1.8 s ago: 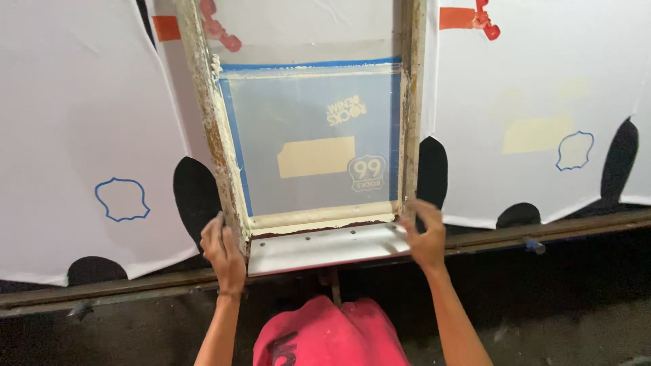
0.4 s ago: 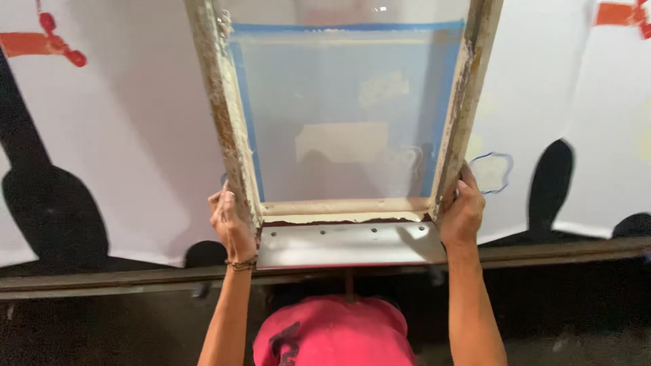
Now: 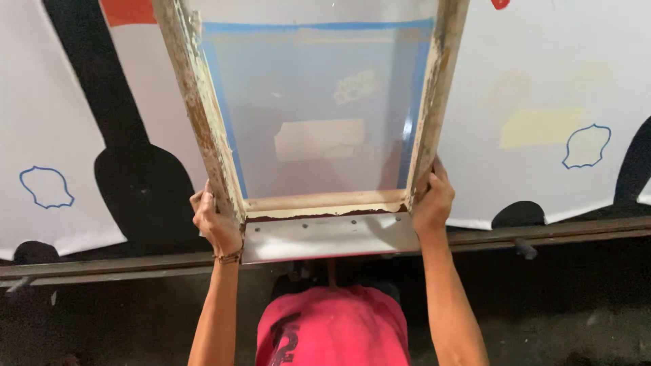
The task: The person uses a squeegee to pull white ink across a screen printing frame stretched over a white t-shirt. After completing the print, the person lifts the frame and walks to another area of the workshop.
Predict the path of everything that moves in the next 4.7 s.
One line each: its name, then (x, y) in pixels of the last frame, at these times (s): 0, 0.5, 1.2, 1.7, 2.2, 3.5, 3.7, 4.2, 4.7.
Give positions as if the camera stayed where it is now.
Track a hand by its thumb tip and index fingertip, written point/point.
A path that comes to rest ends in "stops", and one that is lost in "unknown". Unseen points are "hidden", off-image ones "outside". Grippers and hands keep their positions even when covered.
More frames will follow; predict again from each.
aluminum squeegee: (330, 238) (329, 240) (332, 243) (334, 245) (333, 241) (322, 231) (320, 207) (324, 202) (322, 211)
left hand: (208, 196)/(211, 180) (212, 191)/(210, 181) (211, 201)/(209, 182) (204, 175)/(203, 157) (202, 174)/(199, 158) (253, 237)/(257, 231) (257, 219)/(246, 210) (253, 217)/(246, 210) (257, 229)/(250, 220)
right hand: (430, 171)/(432, 152) (432, 174)/(441, 152) (427, 181)/(437, 157) (429, 156)/(438, 133) (431, 158)/(442, 135) (375, 237)/(387, 221) (385, 202)/(394, 211) (389, 193)/(406, 201) (398, 204)/(402, 213)

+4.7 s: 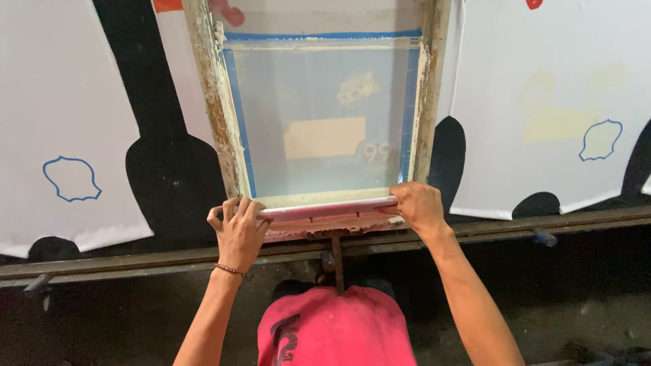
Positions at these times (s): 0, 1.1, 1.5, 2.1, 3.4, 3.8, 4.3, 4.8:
aluminum squeegee: (328, 208) (321, 80) (320, 71) (321, 148) (323, 79) (324, 125) (325, 204) (326, 177)
left hand: (266, 225)/(260, 213) (234, 91)/(229, 84) (238, 86)/(233, 76) (247, 162)/(245, 154) (237, 82)/(239, 79) (248, 133)/(247, 133) (257, 211)/(265, 210) (252, 184)/(253, 182)
right hand: (400, 198)/(404, 207) (385, 76)/(415, 77) (385, 67)/(406, 63) (402, 135)/(397, 142) (396, 76)/(402, 74) (398, 113)/(400, 121) (386, 196)/(393, 191) (387, 164)/(400, 171)

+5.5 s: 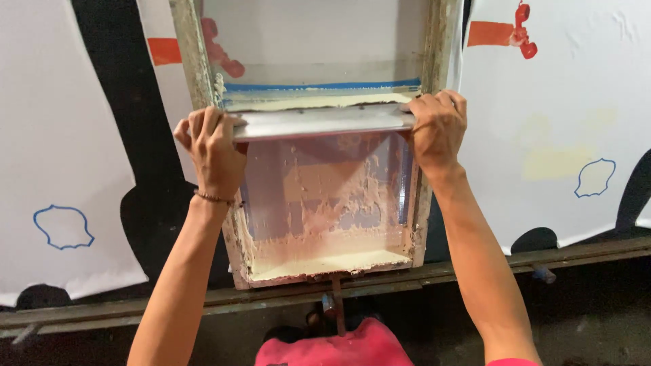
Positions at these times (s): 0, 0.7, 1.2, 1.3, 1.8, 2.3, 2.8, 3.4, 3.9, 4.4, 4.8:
aluminum squeegee: (323, 122) (326, 223) (331, 263) (330, 263) (333, 278) (334, 280) (340, 281) (346, 280) (343, 277) stops
left hand: (240, 129)/(236, 130) (253, 232)/(260, 233) (262, 269)/(270, 270) (264, 268)/(269, 269) (263, 293)/(270, 286) (228, 275)/(231, 256) (230, 233)/(222, 225) (230, 239)/(219, 226) (228, 230)/(221, 222) (231, 234)/(227, 224) (228, 236)/(223, 227)
right hand: (397, 109)/(408, 111) (387, 215)/(397, 211) (396, 252)/(393, 252) (397, 250)/(395, 251) (401, 269)/(395, 267) (400, 258)/(415, 239) (434, 207)/(433, 189) (438, 204)/(431, 187) (439, 205)/(432, 181) (437, 209)/(433, 190) (435, 213)/(433, 193)

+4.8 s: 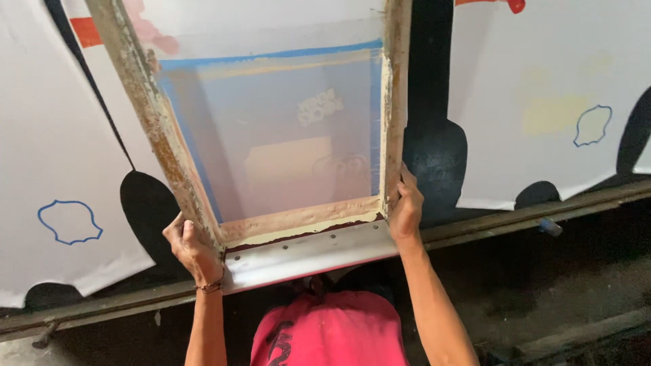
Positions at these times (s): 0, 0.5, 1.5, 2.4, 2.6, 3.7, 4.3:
left hand: (192, 223)/(188, 214) (183, 224)/(186, 216) (186, 238)/(185, 218) (185, 238)/(180, 218) (184, 242)/(179, 219) (183, 225)/(174, 208) (184, 221)/(174, 204)
right hand: (398, 184)/(397, 163) (398, 185)/(397, 165) (394, 190)/(399, 168) (393, 190)/(396, 169) (389, 194)/(389, 171) (393, 178)/(400, 155) (399, 176)/(400, 153)

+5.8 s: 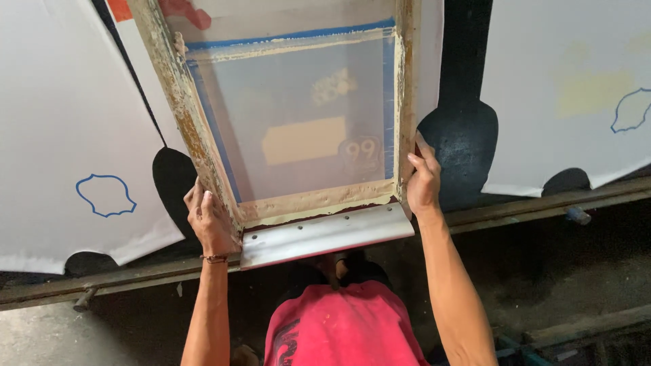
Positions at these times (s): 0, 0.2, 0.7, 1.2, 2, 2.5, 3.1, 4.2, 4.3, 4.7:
aluminum squeegee: (327, 235) (326, 235) (315, 228) (310, 202) (308, 209) (303, 198) (291, 97) (298, 147) (288, 104) (298, 127)
left hand: (208, 195)/(197, 179) (208, 205)/(192, 186) (256, 249)/(252, 237) (246, 222)/(235, 219) (251, 228)/(242, 218) (240, 213)/(233, 198) (217, 111)/(215, 113) (214, 159)/(219, 160) (201, 120)/(204, 117) (218, 136)/(221, 141)
right hand: (407, 155)/(417, 129) (406, 162)/(417, 142) (365, 226)/(375, 219) (375, 185)/(390, 193) (372, 204)/(377, 200) (364, 195)/(378, 186) (360, 77)/(375, 81) (370, 128)/(382, 139) (355, 84)/(372, 93) (371, 104)/(380, 112)

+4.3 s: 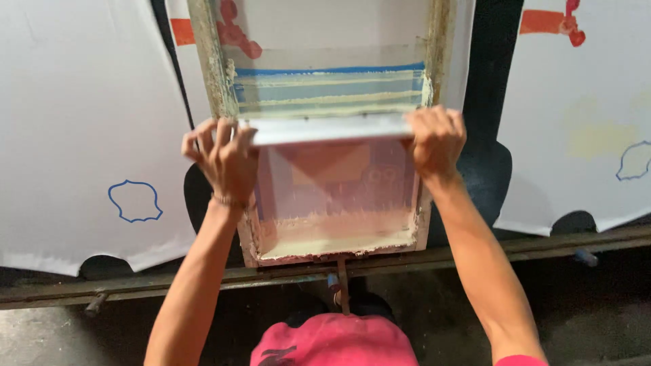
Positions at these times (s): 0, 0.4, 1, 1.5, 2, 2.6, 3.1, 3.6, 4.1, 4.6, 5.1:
aluminum squeegee: (330, 129) (333, 150) (336, 240) (330, 120) (328, 107) (333, 196) (335, 239) (337, 252) (334, 261) (344, 257) (342, 262)
left hand: (247, 137)/(252, 135) (260, 152)/(262, 158) (265, 251)/(279, 247) (248, 123)/(251, 125) (252, 117)/(248, 113) (266, 204)/(268, 206) (270, 253)/(279, 246) (275, 259)/(280, 258) (264, 263)/(260, 246) (236, 208)/(231, 196) (239, 217)/(225, 200)
right hand: (394, 117)/(407, 125) (402, 135)/(409, 143) (399, 229)/(397, 225) (397, 108)/(409, 112) (405, 88)/(405, 98) (395, 186)/(402, 187) (401, 228)/(396, 225) (405, 241)/(399, 243) (384, 265)/(398, 242) (438, 178)/(433, 167) (442, 176)/(435, 173)

